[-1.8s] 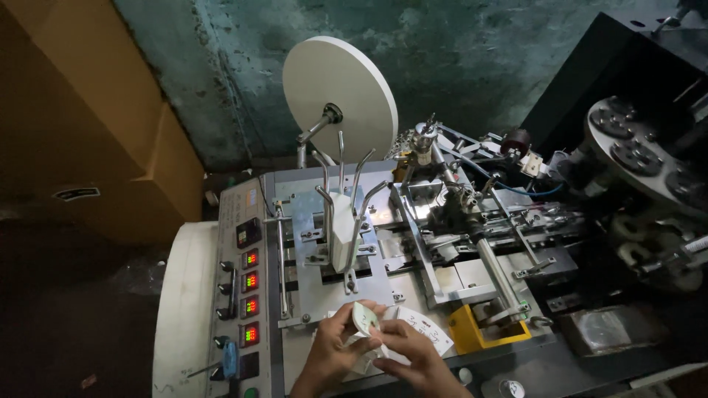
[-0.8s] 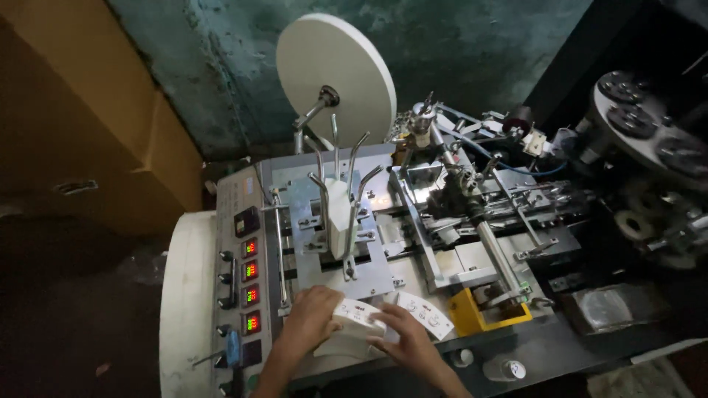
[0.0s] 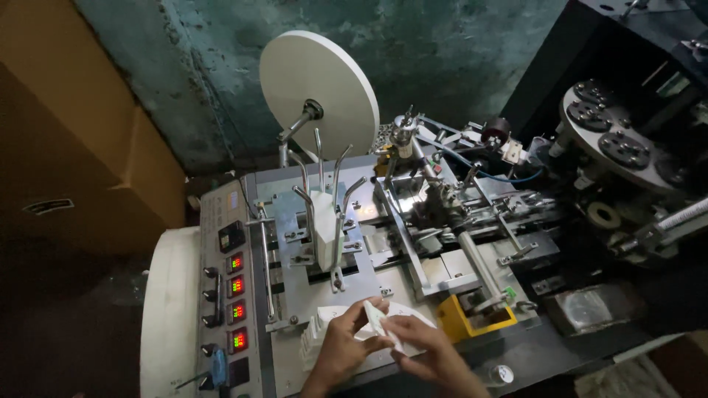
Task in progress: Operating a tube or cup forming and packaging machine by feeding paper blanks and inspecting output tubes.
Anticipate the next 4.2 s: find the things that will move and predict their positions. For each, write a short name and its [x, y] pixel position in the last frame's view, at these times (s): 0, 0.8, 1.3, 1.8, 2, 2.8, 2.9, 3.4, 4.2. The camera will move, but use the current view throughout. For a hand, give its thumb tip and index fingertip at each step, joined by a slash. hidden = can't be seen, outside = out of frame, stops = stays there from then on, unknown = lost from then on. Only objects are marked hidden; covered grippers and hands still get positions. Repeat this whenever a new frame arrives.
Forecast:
thick stack of paper cup blanks: [317, 335] [344, 343] [332, 352] [307, 350] [300, 356] [309, 362] [305, 365] [314, 349] [320, 351]
small bunch of printed paper blanks: [378, 322] [350, 329] hidden hidden hidden hidden hidden hidden hidden
left hand: [392, 342]/[379, 302] [334, 337]/[340, 314] [332, 380]/[331, 358] [311, 392]/[304, 337] [314, 392]/[296, 339] [322, 391]/[314, 325] outside/[316, 325] [311, 382]/[293, 287] [326, 360]/[279, 282]
right hand: [395, 356]/[385, 318] [359, 350]/[360, 330] [345, 392]/[340, 350] [334, 392]/[324, 338] [323, 395]/[319, 337] [313, 371]/[324, 332] [312, 373]/[326, 331] [320, 387]/[340, 332] [322, 387]/[327, 344]

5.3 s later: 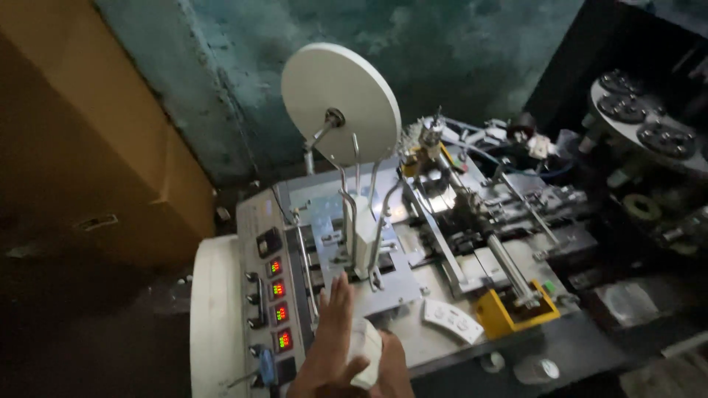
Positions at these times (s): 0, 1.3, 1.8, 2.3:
thick stack of paper cup blanks: [366, 352] [377, 381] [369, 391] [425, 378]
left hand: [375, 365]/[355, 295] outside/[362, 396] unknown
right hand: [363, 343]/[355, 334] outside [333, 383]/[311, 368] [419, 392]/[375, 387]

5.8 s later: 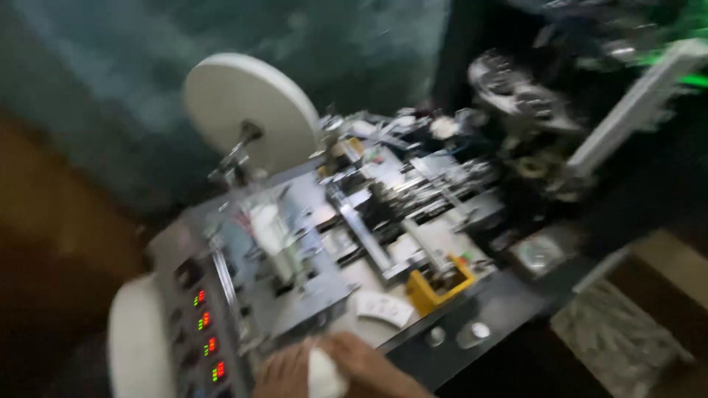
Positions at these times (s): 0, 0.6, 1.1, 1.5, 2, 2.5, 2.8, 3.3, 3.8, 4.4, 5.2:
thick stack of paper cup blanks: [324, 374] [321, 363] [315, 358] [315, 357] [309, 357] [324, 304] [266, 147] [278, 212] [287, 206] [273, 216] [273, 216]
left hand: outside/[313, 366] [320, 388]/[316, 337] [321, 379]/[301, 334] [323, 377]/[298, 331] [301, 389]/[296, 340] [308, 296]/[312, 271] [229, 175]/[242, 171] [245, 198]/[271, 212] [263, 199]/[272, 202] [224, 244]/[234, 229] [364, 345]/[350, 310]
right hand: [332, 375]/[313, 352] [326, 385]/[330, 335] [353, 355]/[361, 294] [318, 368]/[343, 308] [342, 371]/[352, 316] [333, 331]/[357, 289] [277, 185]/[290, 158] [311, 241]/[315, 210] [309, 248]/[312, 247] [339, 263]/[331, 251] [394, 334]/[396, 315]

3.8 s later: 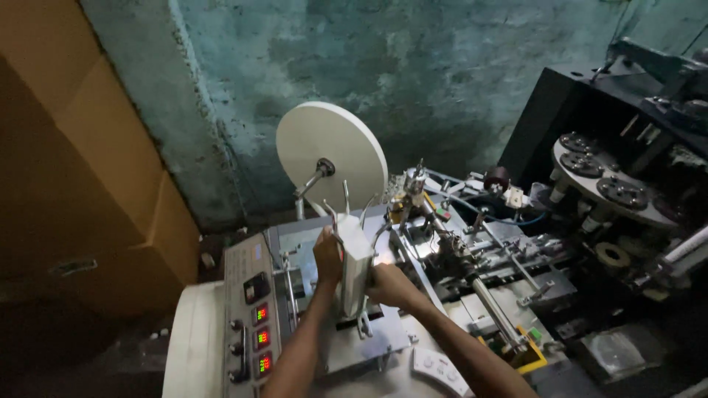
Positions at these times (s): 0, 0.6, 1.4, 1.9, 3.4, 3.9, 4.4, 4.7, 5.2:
small bunch of printed paper blanks: [440, 370] [440, 370] [427, 368] [406, 381] [400, 395] outside [427, 395] stops
small bunch of printed paper blanks: hidden hidden hidden [443, 372] [443, 372] [429, 369] [416, 389] [396, 379] [367, 384]
left hand: [331, 235]/[337, 239] [294, 269]/[304, 257] outside/[398, 364] outside/[406, 370] outside/[372, 387] outside/[373, 385] outside/[416, 374] [405, 388]/[402, 376] [351, 387]/[337, 358]
right hand: [366, 290]/[369, 290] [398, 311]/[392, 298] outside/[445, 382] outside/[401, 396] outside outside/[446, 383] outside/[410, 389] outside outside

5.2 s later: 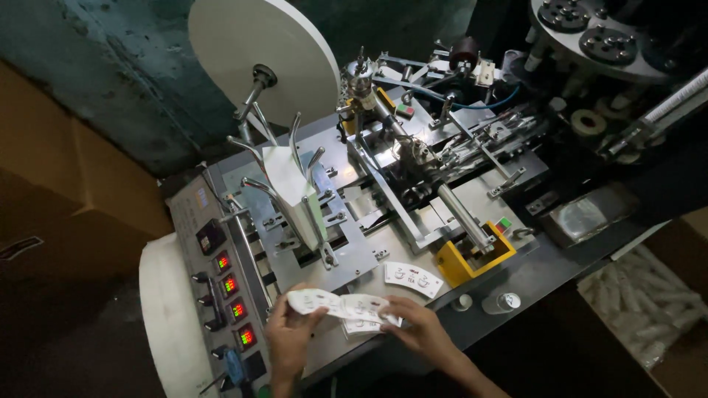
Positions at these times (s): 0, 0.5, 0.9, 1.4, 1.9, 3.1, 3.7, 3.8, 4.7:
small bunch of printed paper blanks: [337, 305] [363, 309] [372, 312] [369, 322] [378, 332] hidden hidden hidden hidden
small bunch of printed paper blanks: [413, 279] [413, 279] [413, 279] [404, 275] [382, 303] [362, 320] [369, 329] [369, 329] hidden
small bunch of printed paper blanks: hidden hidden hidden hidden [409, 277] [404, 271] [365, 304] [353, 295] [361, 326]
left hand: [324, 310]/[306, 286] [371, 316]/[358, 293] [367, 325]/[337, 289] [362, 351]/[351, 302] [388, 315]/[372, 274] [352, 328]/[338, 299] [374, 315]/[366, 286] [366, 300]/[362, 288] [355, 334]/[339, 300]
right hand: [386, 330]/[383, 306] [385, 333]/[385, 314] [389, 331]/[389, 311] [409, 297]/[414, 284] [402, 328]/[392, 292] [419, 291]/[422, 280] [379, 307]/[372, 302] [378, 319]/[380, 302] [415, 297]/[420, 291]

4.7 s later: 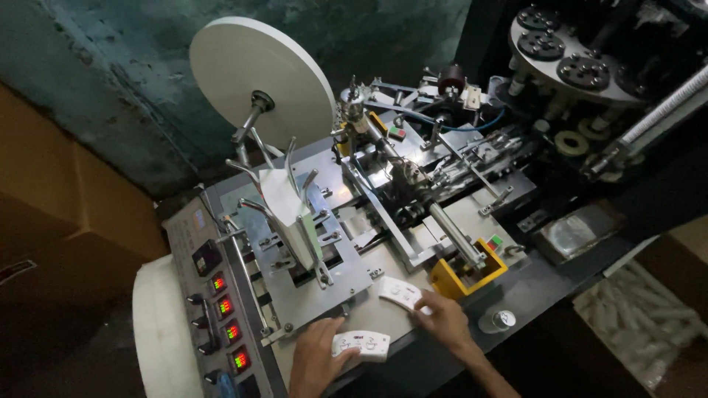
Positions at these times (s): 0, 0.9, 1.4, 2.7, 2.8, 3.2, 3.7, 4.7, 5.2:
small bunch of printed paper blanks: [402, 293] [350, 304] [328, 326] [349, 334] [351, 334] [356, 331] [366, 349] hidden hidden
small bunch of printed paper blanks: hidden [404, 291] [404, 291] [404, 291] [404, 291] [407, 282] [360, 317] [340, 327] [343, 326]
left hand: [356, 352]/[339, 318] [359, 307]/[358, 296] [305, 327]/[285, 303] [337, 356]/[327, 326] [336, 356]/[322, 313] [353, 328]/[338, 302] [376, 325]/[365, 297] [348, 332]/[334, 307] [334, 341]/[309, 311]
right hand: [414, 313]/[420, 306] [380, 329]/[395, 321] [376, 354]/[374, 330] [366, 349]/[364, 338] [380, 328]/[381, 311] [423, 305]/[427, 301] [379, 347]/[365, 315] [365, 356]/[364, 323] [363, 346]/[364, 331]

